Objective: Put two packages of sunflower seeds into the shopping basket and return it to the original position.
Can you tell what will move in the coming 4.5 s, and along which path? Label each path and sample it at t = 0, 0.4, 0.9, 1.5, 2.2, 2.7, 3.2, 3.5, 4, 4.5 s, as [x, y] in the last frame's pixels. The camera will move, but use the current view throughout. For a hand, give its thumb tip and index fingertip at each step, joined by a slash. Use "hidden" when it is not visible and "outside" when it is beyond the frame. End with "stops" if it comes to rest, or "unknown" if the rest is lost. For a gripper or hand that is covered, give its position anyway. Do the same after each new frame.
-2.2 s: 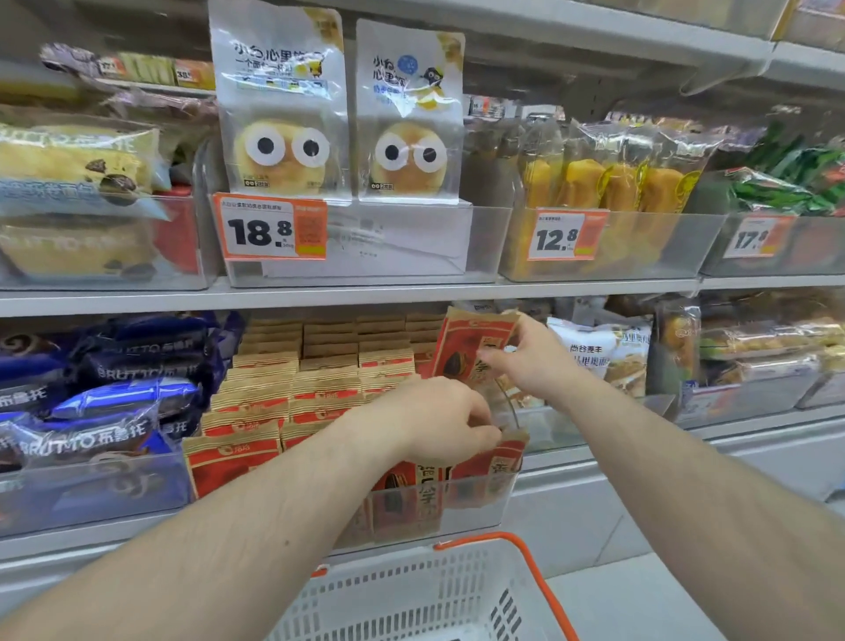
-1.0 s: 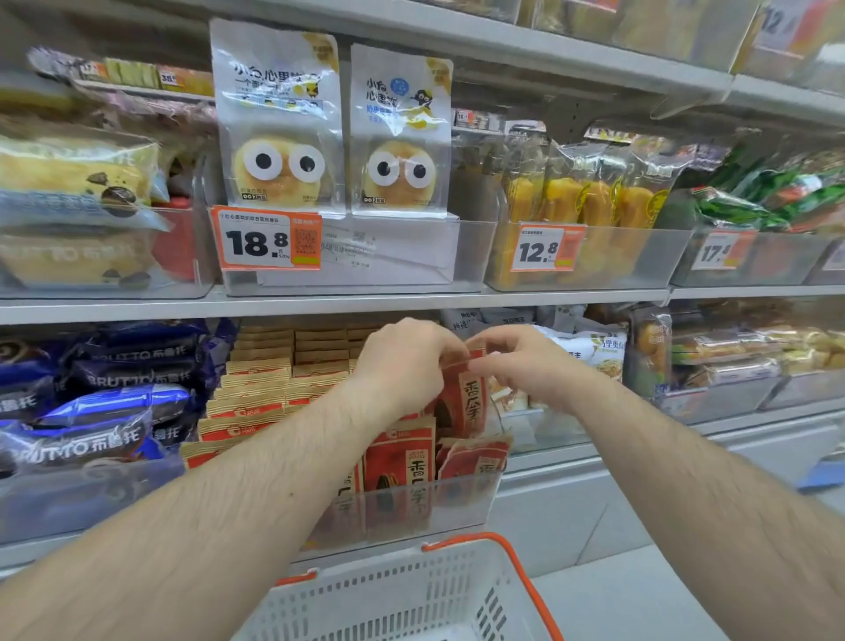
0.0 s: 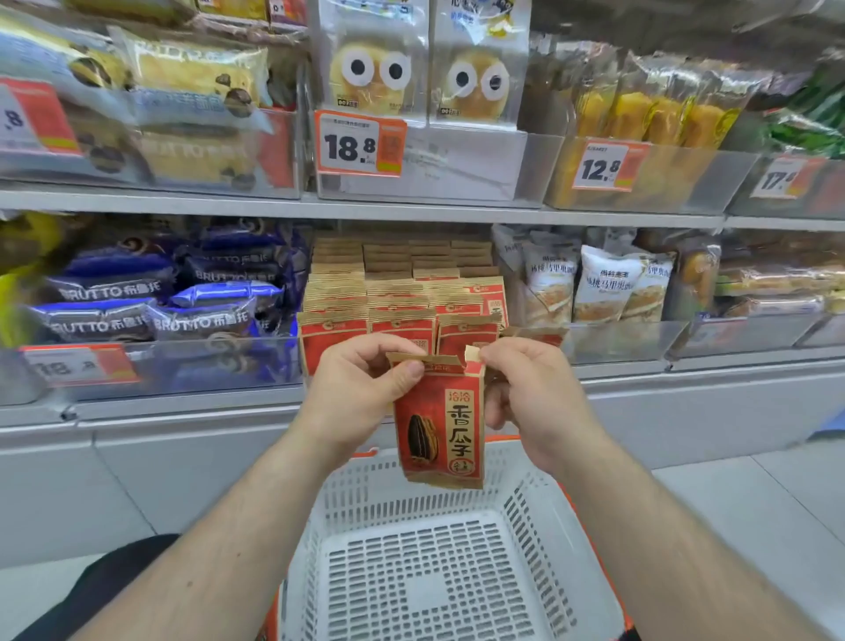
red sunflower seed packet: [440, 420] [422, 513] [424, 545] [432, 588] stops
red sunflower seed packet: hidden hidden hidden hidden [530, 344] [527, 343] [542, 235] [495, 323] [457, 445] [450, 462]
left hand: [418, 368]/[423, 359] [425, 430]/[428, 425] [406, 518]/[404, 508] [423, 499]/[425, 491] [506, 372]/[512, 366] [486, 369]/[492, 363] [481, 291]/[471, 267] [451, 253]/[482, 273] [432, 353]/[466, 361] [421, 363]/[455, 369]
right hand: [478, 349]/[472, 375] [443, 429]/[455, 448] [450, 554]/[451, 567] [472, 549]/[470, 545] [555, 331]/[537, 314] [548, 320]/[550, 312] [599, 168]/[586, 161] [535, 234]/[532, 227] [496, 364]/[483, 395] [482, 373]/[468, 405]

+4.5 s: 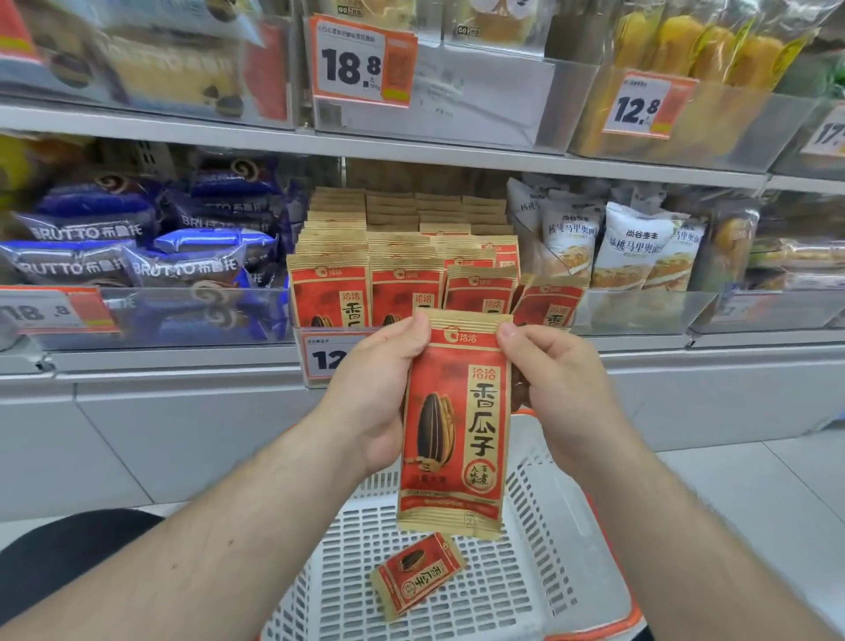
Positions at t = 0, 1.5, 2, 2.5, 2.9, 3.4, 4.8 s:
red sunflower seed packet: [456, 423] [468, 429] [473, 434] [463, 409] [449, 397] [467, 401] [465, 406]
left hand: [426, 311]/[464, 321] [484, 412]/[483, 373] [488, 401]/[487, 390] [461, 366]/[455, 365] [444, 372]/[466, 357] [442, 344]/[463, 345] [444, 350]/[457, 360]
right hand: [495, 325]/[478, 361] [487, 365]/[484, 401] [486, 355]/[482, 393] [469, 454]/[496, 484] [478, 385]/[504, 392] [468, 389]/[468, 383] [464, 439]/[470, 419]

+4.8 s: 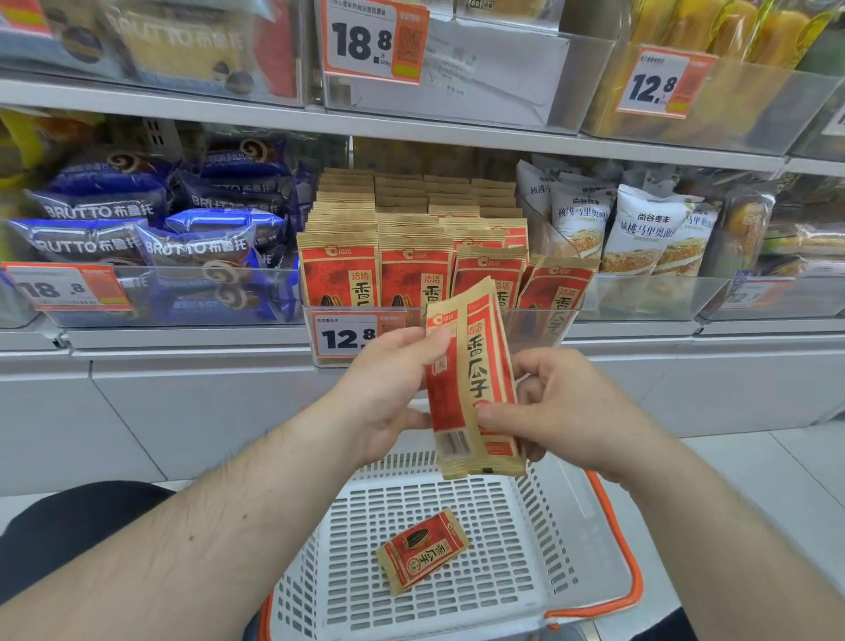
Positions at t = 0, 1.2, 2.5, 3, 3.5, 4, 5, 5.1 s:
red sunflower seed packet: [473, 383] [463, 381] [474, 367] [608, 151] [535, 240] [530, 266] stops
red sunflower seed packet: [551, 299] [551, 299] [551, 299] [551, 299] [551, 299] [551, 299] [630, 206] [621, 224]
left hand: [452, 328]/[465, 339] [465, 361]/[460, 353] [472, 349]/[496, 325] [446, 274]/[462, 269] [464, 318]/[478, 316] [461, 318]/[472, 312] [458, 334]/[473, 329] [460, 335]/[472, 331]
right hand: [471, 415]/[478, 396] [466, 412]/[507, 437] [509, 348]/[503, 330] [645, 158]/[645, 139] [546, 239]/[547, 237] [564, 212]/[562, 202] [684, 178]/[714, 160] [674, 194]/[703, 179]

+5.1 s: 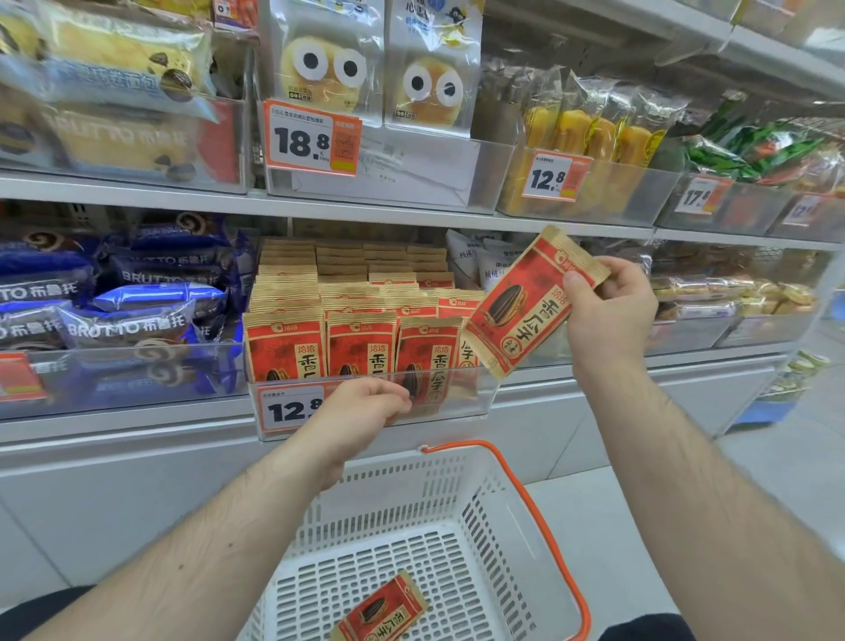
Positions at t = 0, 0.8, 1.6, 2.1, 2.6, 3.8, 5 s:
red sunflower seed packet: [531, 303] [437, 453] [423, 449] [426, 433] [428, 477] [427, 453] [427, 475]
left hand: [405, 400]/[416, 395] [408, 375]/[434, 376] [391, 371]/[417, 374] [413, 408]/[433, 406] [442, 469]/[449, 434] [425, 428]/[435, 439] [407, 390]/[441, 398]
right hand: [569, 273]/[588, 264] [459, 374]/[451, 390] [433, 425]/[424, 442] [430, 471]/[426, 428] [448, 404]/[445, 434] [436, 494]/[437, 518] [463, 396]/[445, 422]

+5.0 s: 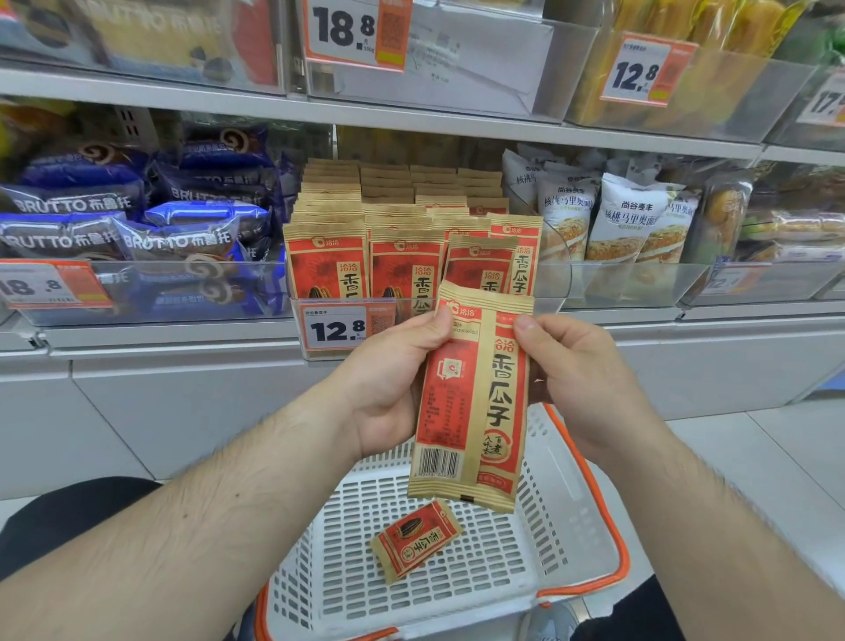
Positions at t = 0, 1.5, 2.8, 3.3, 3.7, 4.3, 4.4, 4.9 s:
red sunflower seed packet: [471, 397] [480, 409] [488, 352] [617, 168] [544, 239] [522, 247] [521, 246] [512, 250]
left hand: [453, 309]/[490, 321] [474, 388]/[508, 379] [444, 362]/[492, 321] [421, 317]/[411, 338] [426, 283]/[404, 308] [426, 292]/[403, 319] [429, 296]/[407, 319] [429, 300]/[413, 311]
right hand: [515, 319]/[493, 346] [488, 343]/[477, 376] [492, 355]/[499, 327] [611, 220]/[619, 198] [547, 267]/[546, 250] [520, 267]/[518, 238] [517, 270]/[506, 231] [507, 272]/[493, 249]

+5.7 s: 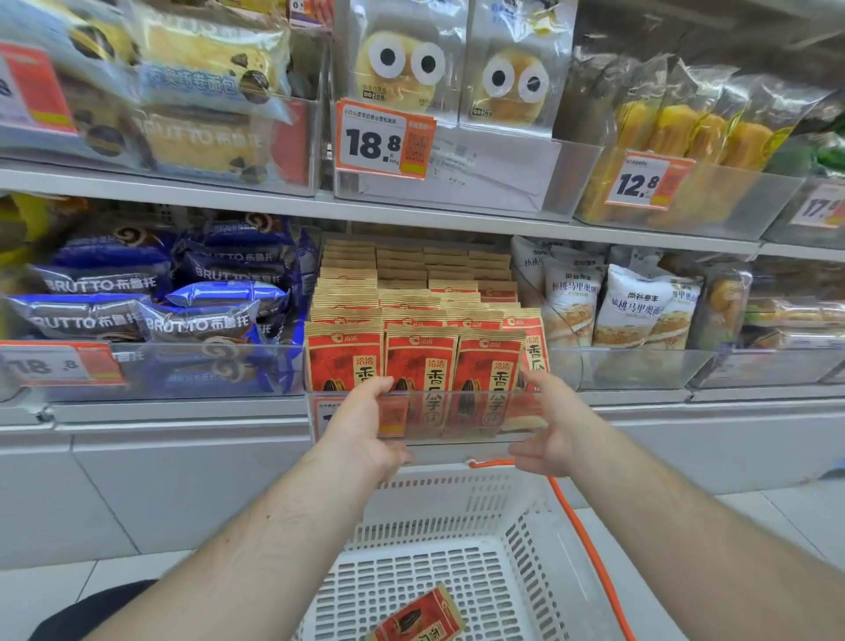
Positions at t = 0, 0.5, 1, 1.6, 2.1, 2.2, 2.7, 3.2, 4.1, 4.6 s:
red sunflower seed packet: [528, 352] [528, 352] [528, 352] [528, 352] [510, 296] [508, 301] [505, 317] stops
clear plastic bin of seed packets: [429, 357] [426, 329] [422, 310] [424, 323] stops
left hand: [401, 382]/[384, 404] [397, 364]/[386, 360] [393, 334]/[381, 334] [393, 351]/[381, 352] [425, 314]/[417, 304] [441, 307]/[428, 268] [447, 329]/[427, 287] [447, 325]/[427, 291] [451, 326]/[426, 282] [414, 457]/[392, 418]
right hand: [517, 377]/[527, 400] [508, 374]/[499, 363] [489, 346]/[486, 338] [490, 359]/[486, 352] [504, 308]/[516, 281] [501, 322]/[504, 266] [499, 339]/[489, 308] [497, 331]/[487, 305] [497, 313]/[515, 263] [456, 461]/[462, 469]

